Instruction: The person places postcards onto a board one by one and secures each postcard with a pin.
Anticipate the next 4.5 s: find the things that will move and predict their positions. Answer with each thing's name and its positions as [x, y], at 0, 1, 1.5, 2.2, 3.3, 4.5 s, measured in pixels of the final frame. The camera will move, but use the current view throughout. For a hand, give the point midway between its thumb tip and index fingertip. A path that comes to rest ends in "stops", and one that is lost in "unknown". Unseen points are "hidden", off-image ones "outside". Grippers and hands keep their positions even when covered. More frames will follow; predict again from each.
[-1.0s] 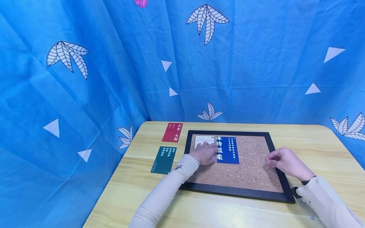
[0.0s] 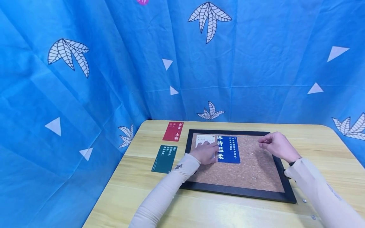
small metal pin: [258, 143] [250, 136] [245, 135] [237, 137] stops
right hand: [257, 145] [249, 137] [244, 136] [237, 137] [234, 138] [238, 139]

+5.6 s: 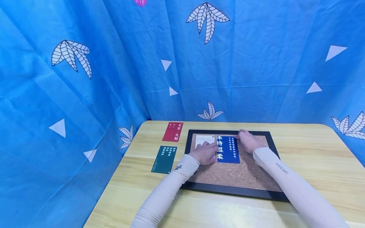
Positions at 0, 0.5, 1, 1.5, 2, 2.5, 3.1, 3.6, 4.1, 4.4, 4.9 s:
right hand: [236, 140] [236, 140] [235, 140] [235, 140] [235, 140] [235, 140] [234, 140] [234, 140] [235, 141] [240, 141] [249, 141]

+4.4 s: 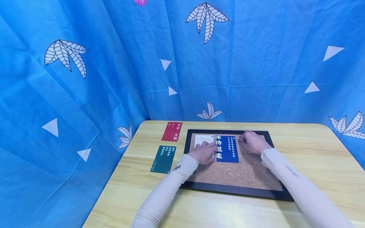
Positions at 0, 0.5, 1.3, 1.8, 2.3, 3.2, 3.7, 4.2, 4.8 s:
left hand: [216, 157] [215, 157] [215, 157] [216, 157] [215, 157] [215, 157] [216, 156] [200, 133] [171, 126]
right hand: [239, 141] [249, 141] [267, 148] [273, 154] [275, 155] stops

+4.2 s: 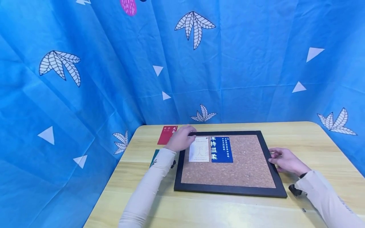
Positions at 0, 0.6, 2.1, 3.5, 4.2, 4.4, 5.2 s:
left hand: [194, 135] [166, 129] [161, 142] [155, 141] [156, 139] [156, 138] [164, 135]

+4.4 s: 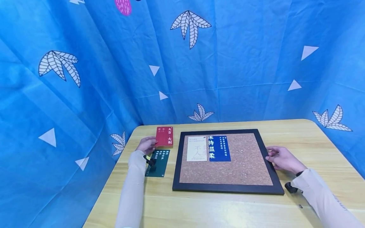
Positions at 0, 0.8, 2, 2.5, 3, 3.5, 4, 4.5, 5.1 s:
red postcard: [164, 137] [172, 133] [192, 128] [201, 129] [209, 132] [218, 139] [224, 143] [227, 147] [233, 147]
left hand: [154, 138] [161, 135] [180, 131] [190, 131] [198, 133] [207, 140] [213, 146] [217, 150] [223, 151]

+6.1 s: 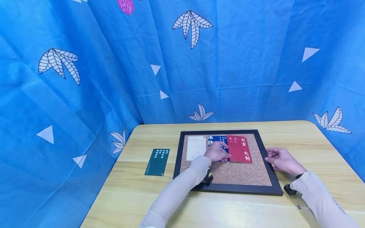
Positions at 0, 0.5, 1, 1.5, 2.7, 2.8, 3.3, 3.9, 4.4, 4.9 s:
right hand: [265, 155] [265, 155] [265, 155] [265, 155] [265, 155] [265, 155] [266, 155] [276, 161] [283, 172] [286, 182]

